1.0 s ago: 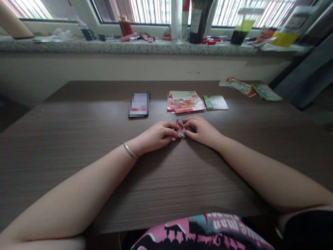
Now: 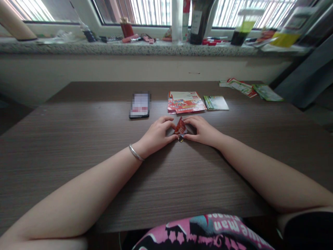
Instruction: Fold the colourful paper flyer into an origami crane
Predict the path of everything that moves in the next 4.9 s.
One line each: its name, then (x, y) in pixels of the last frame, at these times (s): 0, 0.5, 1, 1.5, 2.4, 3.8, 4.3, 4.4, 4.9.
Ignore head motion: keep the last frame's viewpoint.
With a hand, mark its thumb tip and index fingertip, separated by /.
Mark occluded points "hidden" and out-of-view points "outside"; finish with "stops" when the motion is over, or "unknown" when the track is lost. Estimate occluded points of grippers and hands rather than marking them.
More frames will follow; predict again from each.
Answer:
left hand: (178, 136)/(177, 130) (177, 134)/(177, 126) (176, 135)/(180, 132) (173, 131)/(174, 130) (174, 133)/(172, 133) (177, 131)/(175, 127) (179, 131)/(181, 131) (178, 130)/(180, 130) (176, 133)/(176, 125)
right hand: (184, 137)/(181, 126) (184, 134)/(182, 128) (183, 139)/(181, 132) (189, 134)/(185, 134) (185, 133)/(186, 133) (179, 135)/(181, 128) (181, 132)/(183, 131) (181, 132)/(182, 131) (180, 135)/(181, 125)

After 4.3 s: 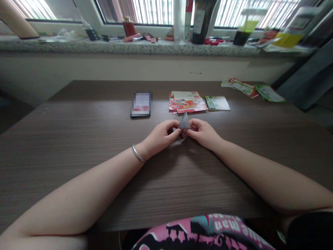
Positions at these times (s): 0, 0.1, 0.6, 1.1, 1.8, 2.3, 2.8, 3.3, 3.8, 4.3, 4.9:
folded colourful paper flyer: (184, 125) (183, 125) (181, 126) (182, 128) (182, 130) (182, 128) (182, 129) (183, 129) (182, 132) stops
left hand: (181, 131)/(183, 131) (180, 129)/(181, 130) (178, 133)/(177, 125) (178, 134)/(178, 125) (178, 134)/(179, 135) (178, 134)/(179, 134) (178, 133)/(183, 131) (178, 134)/(181, 134) (175, 137)/(182, 135) (173, 138)/(180, 136) (171, 137)/(174, 137)
right hand: (182, 132)/(185, 131) (183, 132)/(184, 131) (181, 135)/(183, 125) (184, 135)/(183, 121) (186, 135)/(185, 136) (188, 135)/(186, 134) (187, 129)/(185, 129) (186, 134)/(184, 134) (187, 136)/(183, 135) (188, 135)/(187, 137) (192, 134)/(191, 137)

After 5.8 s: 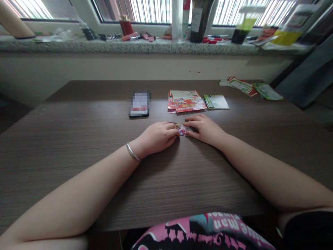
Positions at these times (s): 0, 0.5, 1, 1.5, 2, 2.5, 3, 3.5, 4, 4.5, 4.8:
folded colourful paper flyer: (181, 130) (180, 132) (180, 133) (180, 132) (182, 133) (183, 134) (179, 138) (177, 136) stops
left hand: (176, 136)/(178, 136) (174, 134)/(171, 128) (174, 136)/(173, 129) (174, 129)/(175, 129) (176, 138)/(177, 136) (173, 134)/(180, 138) (173, 132)/(176, 134) (175, 130)/(174, 126) (175, 133)/(175, 126) (175, 133)/(175, 131) (175, 133)/(175, 132)
right hand: (185, 133)/(183, 126) (185, 133)/(181, 126) (185, 135)/(181, 130) (187, 132)/(185, 131) (189, 134)/(184, 135) (190, 130)/(185, 130) (182, 137)/(184, 135) (182, 134)/(182, 130) (182, 135)/(180, 125) (183, 133)/(180, 128) (182, 135)/(179, 132)

